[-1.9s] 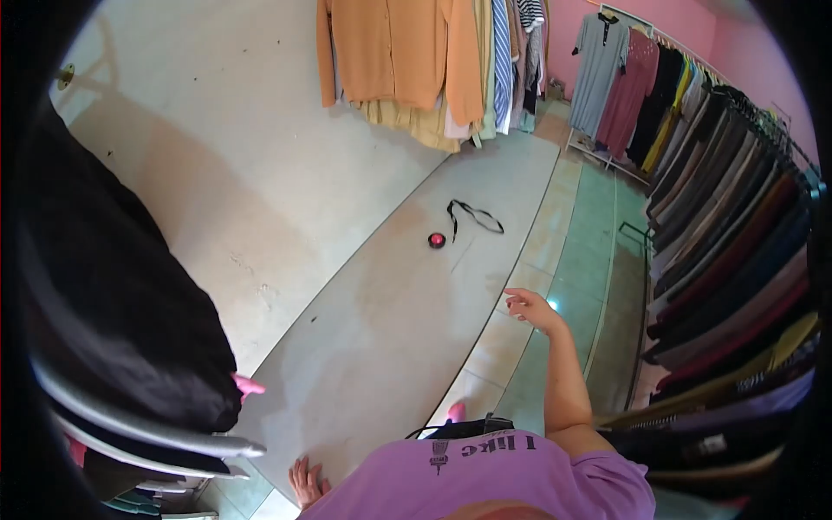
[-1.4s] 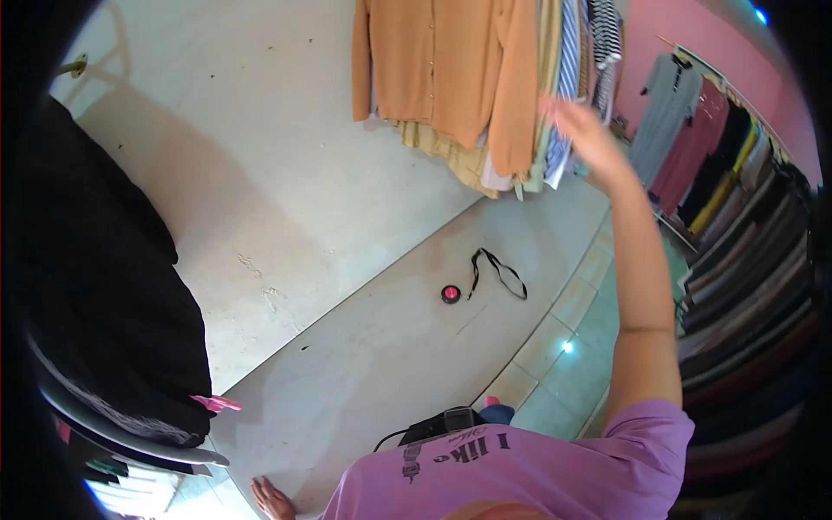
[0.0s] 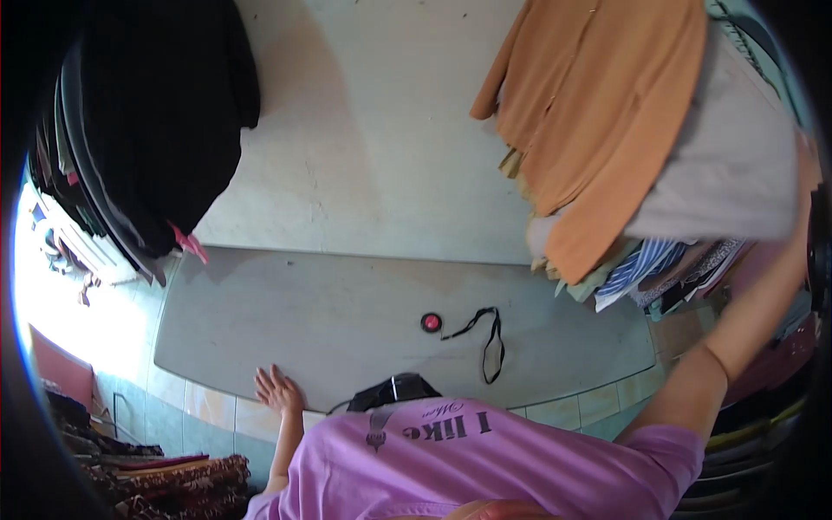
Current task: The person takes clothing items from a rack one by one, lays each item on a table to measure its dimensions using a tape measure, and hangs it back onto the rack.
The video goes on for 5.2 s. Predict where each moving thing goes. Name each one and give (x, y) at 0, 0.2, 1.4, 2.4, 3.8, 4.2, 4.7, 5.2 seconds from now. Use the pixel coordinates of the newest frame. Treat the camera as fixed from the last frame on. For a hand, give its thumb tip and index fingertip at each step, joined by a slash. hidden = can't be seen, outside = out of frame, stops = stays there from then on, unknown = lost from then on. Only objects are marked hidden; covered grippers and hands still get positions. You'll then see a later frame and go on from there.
pale beige buttoned cardigan on a black hanger: (728, 162) (699, 267) (329, 363) (336, 352) (338, 352) (350, 349) (339, 347) (339, 347)
round black and pink tape measure with lanyard: (430, 322) (430, 322) hidden (516, 323) (514, 323) (514, 323) (515, 325) (532, 392)
left hand: (286, 380)/(271, 366) (289, 378)/(268, 361) (199, 352)/(205, 352) (319, 377)/(312, 350) (294, 313)/(292, 289) (314, 306)/(308, 278) (250, 371)/(241, 354) (260, 337)/(261, 319)

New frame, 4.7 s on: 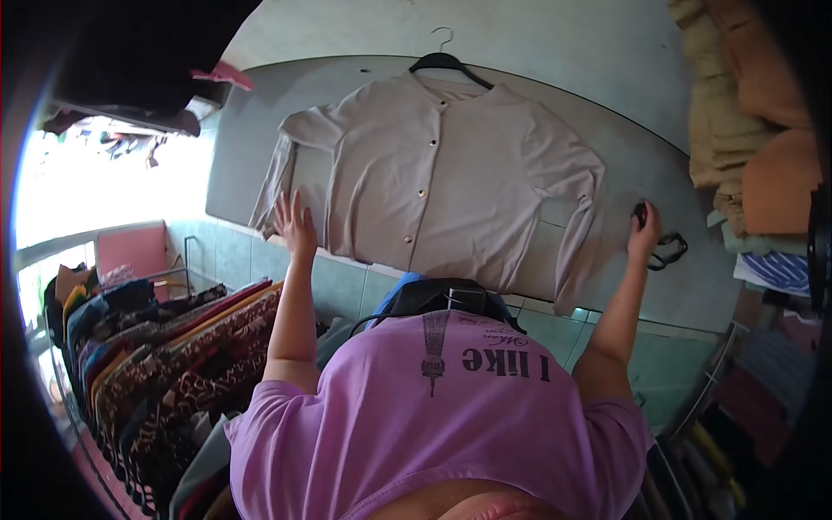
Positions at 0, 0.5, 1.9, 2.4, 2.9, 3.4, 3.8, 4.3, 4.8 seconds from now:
pale beige buttoned cardigan on a black hanger: (429, 182) (429, 182) (429, 182) (429, 182) (429, 182) (429, 182) (429, 182) (398, 175) (409, 174)
round black and pink tape measure with lanyard: (641, 213) (637, 336) (446, 162) (534, 173) (535, 171) (597, 257) (563, 343) (589, 331) (656, 299)
left hand: (307, 208)/(295, 189) (319, 166)/(321, 144) (341, 143)/(335, 135) (344, 142)/(340, 137) (344, 141)/(339, 136) (327, 148)/(312, 130) (314, 153)/(300, 134) (379, 175)/(379, 152) (392, 177)/(390, 153)
right hand: (635, 214)/(648, 202) (635, 321)/(637, 311) (448, 167)/(450, 155) (531, 180)/(533, 165) (533, 179)/(534, 163) (589, 255)/(602, 248) (575, 329)/(575, 327) (595, 314)/(596, 310) (665, 283)/(656, 285)

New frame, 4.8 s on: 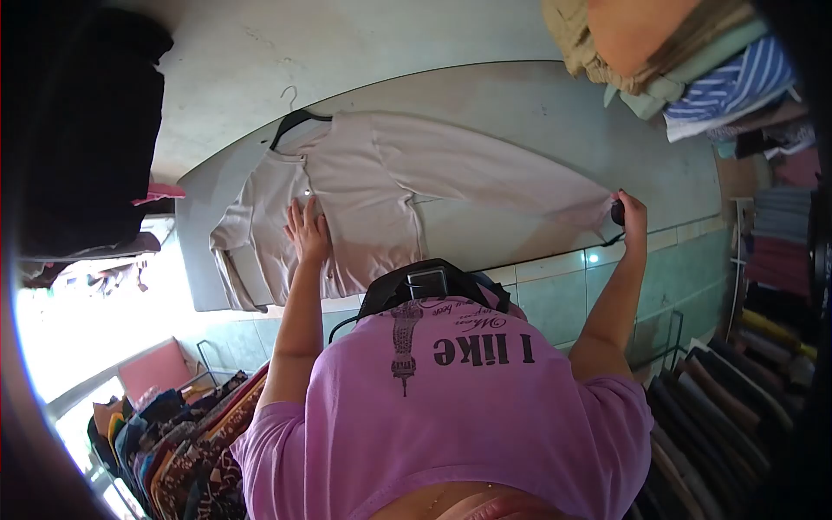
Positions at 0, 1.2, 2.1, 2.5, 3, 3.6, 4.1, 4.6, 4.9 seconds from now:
round black and pink tape measure with lanyard: (619, 212) (384, 113) (378, 111) (386, 106) (508, 141) (617, 198) (619, 198) (588, 189) (500, 176)
left hand: (321, 217)/(310, 198) (331, 119)/(328, 120) (328, 121)/(326, 121) (369, 106)/(372, 106) (373, 113)/(368, 113) (371, 114)/(367, 113) (371, 115)/(367, 114) (399, 115)/(399, 106) (472, 158)/(476, 168)
right hand: (620, 192)/(613, 198) (384, 119)/(384, 107) (379, 118)/(378, 106) (385, 114)/(385, 100) (507, 148)/(510, 135) (612, 203)/(616, 190) (614, 204)/(616, 190) (582, 195)/(587, 180) (503, 186)/(511, 170)

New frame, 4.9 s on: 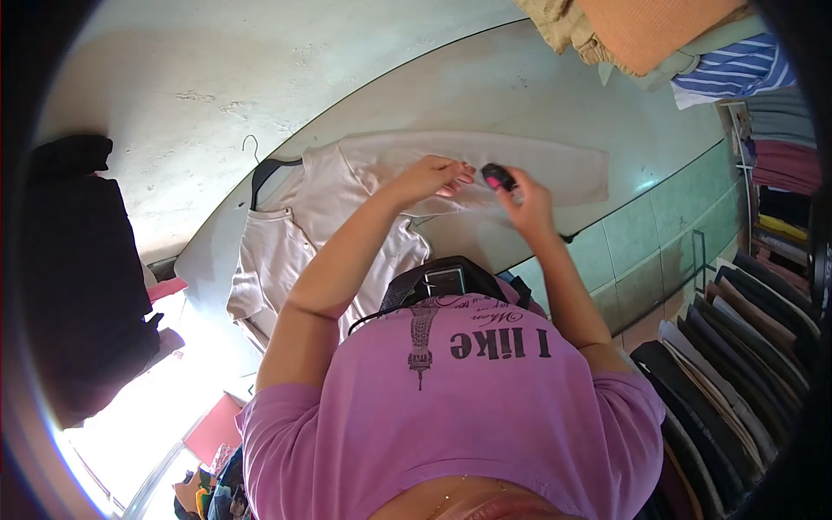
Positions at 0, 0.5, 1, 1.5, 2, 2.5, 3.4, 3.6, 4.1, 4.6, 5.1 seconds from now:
pale beige buttoned cardigan on a black hanger: (325, 234) (325, 234) (325, 234) (325, 234) (325, 234) (325, 234) (325, 234) (325, 234) (334, 249) (322, 255) (281, 272)
round black and pink tape measure with lanyard: (497, 178) (449, 197) (429, 198) (431, 225) (430, 232) (430, 233) (452, 217) (572, 156) (615, 113) (613, 139) (438, 249)
left hand: (462, 166)/(468, 173) (441, 171)/(445, 169) (416, 133)/(415, 127) (416, 133)/(413, 128) (415, 132)/(414, 130) (416, 132)/(413, 128) (380, 138)/(377, 125) (249, 193)/(232, 193) (258, 235)/(254, 238) (203, 226)/(199, 225) (163, 290)/(159, 286)
right hand: (503, 188)/(507, 168) (439, 205)/(444, 180) (422, 206)/(422, 183) (428, 238)/(421, 213) (428, 253)/(416, 232) (426, 250)/(419, 229) (450, 227)/(451, 207) (570, 156)/(580, 136) (612, 117)/(622, 105) (624, 140)/(608, 130) (427, 256)/(427, 247)

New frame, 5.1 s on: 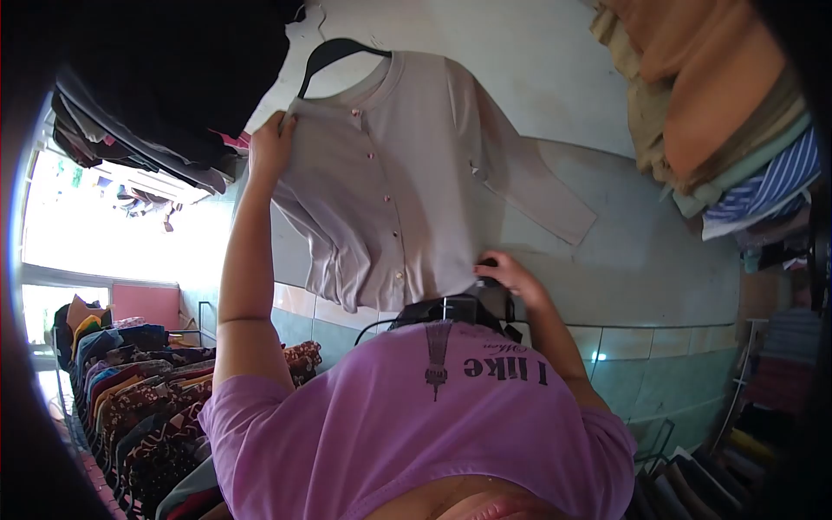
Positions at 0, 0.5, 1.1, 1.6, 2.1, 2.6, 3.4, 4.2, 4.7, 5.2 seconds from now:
pale beige buttoned cardigan on a black hanger: (383, 188) (393, 200) (387, 196) (419, 227) stops
round black and pink tape measure with lanyard: (489, 268) (587, 168) (479, 210) (501, 343) (430, 267) (380, 248) (419, 246) (534, 286) (537, 286) (596, 291)
left hand: (294, 118)/(287, 116) (301, 228)/(298, 234) (302, 234)/(297, 237) (314, 241)/(306, 233) (356, 248)/(367, 246) (360, 236)/(362, 235) (321, 216)/(320, 208) (321, 220)/(322, 206) (321, 220)/(322, 207) (312, 229)/(294, 220)
right hand: (479, 267)/(480, 264) (572, 169)/(585, 166) (479, 214)/(478, 205) (492, 341)/(502, 338) (424, 270)/(433, 254) (384, 255)/(386, 242) (420, 251)/(424, 241) (528, 291)/(535, 277) (530, 291)/(535, 278) (596, 299)/(601, 286)

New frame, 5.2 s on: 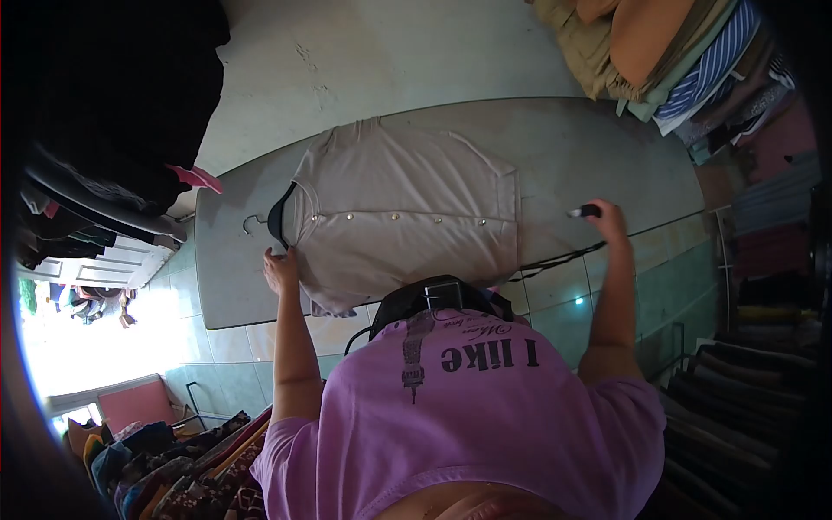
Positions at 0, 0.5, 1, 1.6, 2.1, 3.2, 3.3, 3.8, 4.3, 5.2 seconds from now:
pale beige buttoned cardigan on a black hanger: (400, 214) (403, 209) (436, 156) (598, 8) hidden outside stops
round black and pink tape measure with lanyard: (589, 211) (645, 150) (612, 176) stops
khaki buttoned shirt on a hanger: (591, 55) (591, 55) (591, 55) (591, 55) (591, 55) outside outside outside (749, 170) (535, 251)
left hand: (291, 250)/(269, 248) (291, 212)/(282, 214) (375, 92)/(364, 85) outside (422, 248)/(378, 235) unknown
right hand: (591, 218)/(591, 205) (640, 154)/(647, 140) (648, 118)/(647, 91) unknown

